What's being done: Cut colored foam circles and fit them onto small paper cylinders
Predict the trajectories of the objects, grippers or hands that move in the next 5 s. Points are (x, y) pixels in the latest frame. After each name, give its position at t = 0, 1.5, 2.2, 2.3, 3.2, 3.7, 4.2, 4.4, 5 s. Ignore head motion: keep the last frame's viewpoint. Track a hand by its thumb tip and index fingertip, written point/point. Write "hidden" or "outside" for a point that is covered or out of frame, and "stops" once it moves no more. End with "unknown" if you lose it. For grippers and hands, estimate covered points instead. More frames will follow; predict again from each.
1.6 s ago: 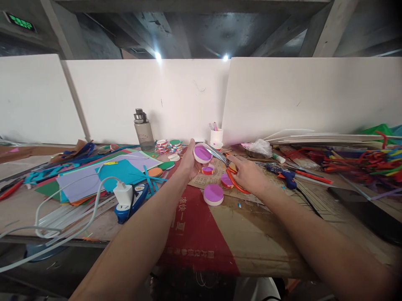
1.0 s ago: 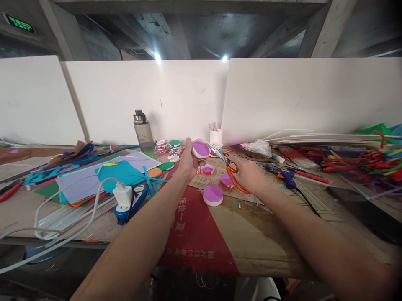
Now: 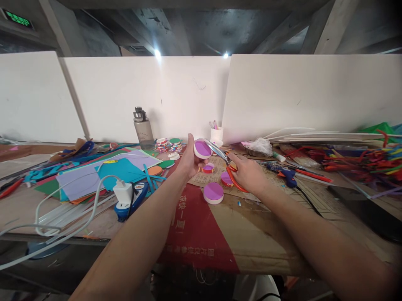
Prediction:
curled white paper rim strip: hidden hidden hidden hidden (226, 169) (219, 183) (219, 184) (220, 185) (215, 181)
left hand: (191, 131)/(208, 148) (193, 133)/(206, 147) (195, 134)/(208, 146) (196, 135)/(209, 146) (196, 134)/(208, 146) (191, 132)/(207, 148) (197, 135)/(210, 152) (197, 134)/(210, 151) (189, 133)/(202, 154)

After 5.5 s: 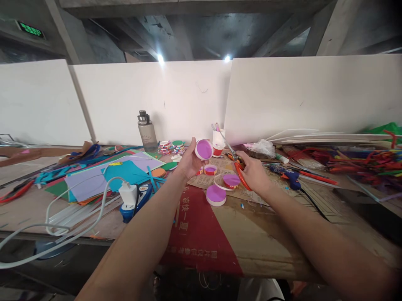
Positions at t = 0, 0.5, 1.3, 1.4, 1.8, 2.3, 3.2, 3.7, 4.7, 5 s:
orange-handled scissors: (236, 159) (236, 156) (230, 161) (230, 161) (230, 161) (230, 163) (228, 165) (229, 166) (234, 160) (233, 161)
white paper cylinder with purple foam circle: (204, 150) (208, 147) (209, 158) (209, 158) (207, 158) (208, 159) (201, 160) (206, 165) (212, 155) (210, 154)
left hand: (196, 136)/(209, 142) (205, 143)/(207, 135) (201, 139)/(220, 153) (200, 139)/(218, 154) (198, 138)/(216, 156) (200, 139)/(215, 156) (196, 138)/(210, 163) (198, 141)/(218, 168) (209, 147)/(216, 145) (206, 148)/(214, 143)
right hand: (235, 164)/(230, 154) (235, 164)/(231, 152) (234, 168)/(230, 156) (235, 168)/(230, 156) (232, 168)/(228, 156) (232, 169)/(228, 158) (228, 173)/(225, 158) (229, 172)/(225, 158) (230, 166)/(229, 158) (229, 166)/(227, 159)

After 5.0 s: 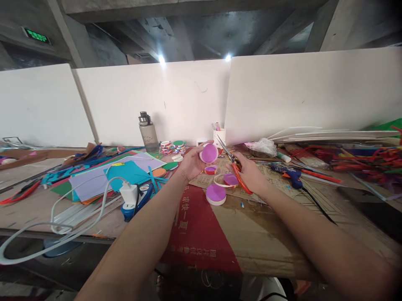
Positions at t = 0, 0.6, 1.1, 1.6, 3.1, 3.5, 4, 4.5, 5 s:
orange-handled scissors: (233, 161) (234, 157) (247, 170) hidden hidden (246, 173) (246, 172) (245, 169) (229, 160)
white paper cylinder with purple foam circle: (209, 153) (213, 155) (209, 160) (209, 163) (202, 183) stops
red paper cylinder with purple foam circle: (231, 180) (231, 180) (231, 180) (228, 177) (225, 163) (214, 158) (203, 158) (208, 158) (200, 155)
left hand: (206, 148)/(213, 143) (207, 147)/(214, 147) (202, 152)/(212, 154) (208, 153)/(209, 157) unknown
right hand: (229, 166)/(227, 159) (232, 163)/(232, 156) (250, 174)/(251, 168) (225, 184)/(228, 190) (231, 155)/(220, 165) (236, 159)/(234, 164) (253, 178)/(250, 172) (247, 177)/(249, 166) (231, 168)/(225, 154)

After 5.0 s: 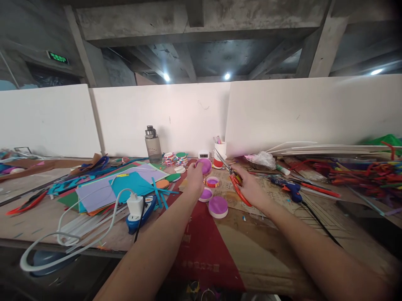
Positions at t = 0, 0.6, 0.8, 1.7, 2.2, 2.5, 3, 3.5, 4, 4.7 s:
red paper cylinder with purple foam circle: (203, 167) (210, 166) (212, 166) (208, 170) (207, 163) (212, 164) (209, 165) (207, 165) (208, 168) (210, 170)
left hand: (206, 161)/(201, 162) (214, 166)/(211, 160) (215, 166)/(212, 161) (212, 166)/(211, 164) (201, 149)/(209, 160) (205, 151)/(215, 160) (202, 151)/(212, 162) (198, 154)/(213, 164) stops

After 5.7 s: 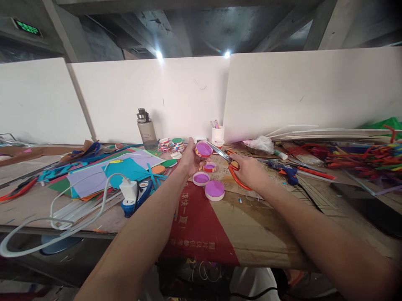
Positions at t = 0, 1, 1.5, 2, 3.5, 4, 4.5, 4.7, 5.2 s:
long white paper rim strip: hidden hidden hidden hidden (221, 174) (220, 179) (223, 184) (225, 185) (224, 188)

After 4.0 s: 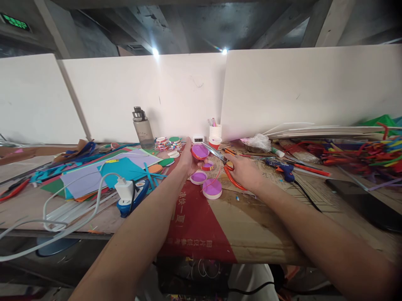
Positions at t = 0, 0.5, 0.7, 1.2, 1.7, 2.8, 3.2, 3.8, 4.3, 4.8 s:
orange-handled scissors: (224, 161) (224, 160) (224, 160) (225, 162) (237, 160) (247, 168) stops
red paper cylinder with purple foam circle: (200, 152) (203, 153) (202, 153) (199, 153) (203, 148) (215, 151) (218, 155) (198, 166) (200, 174) (205, 170)
long white paper rim strip: (217, 177) (220, 182) (222, 183) (221, 186) (235, 199) stops
left hand: (190, 135)/(205, 148) (193, 136)/(206, 150) (193, 136)/(207, 150) (188, 135)/(204, 152) (197, 139)/(208, 139) (223, 161)/(220, 143) (229, 164)/(221, 144) (200, 173)/(203, 163) (200, 183)/(206, 173) (208, 181)/(212, 165)
right hand: (229, 166)/(222, 154) (228, 167)/(222, 155) (229, 166)/(223, 156) (229, 167)/(221, 154) (238, 162)/(236, 159) (229, 148)/(222, 153) (223, 156)/(224, 155) (221, 166)/(222, 167) (219, 173)/(220, 175) (215, 175)/(215, 168)

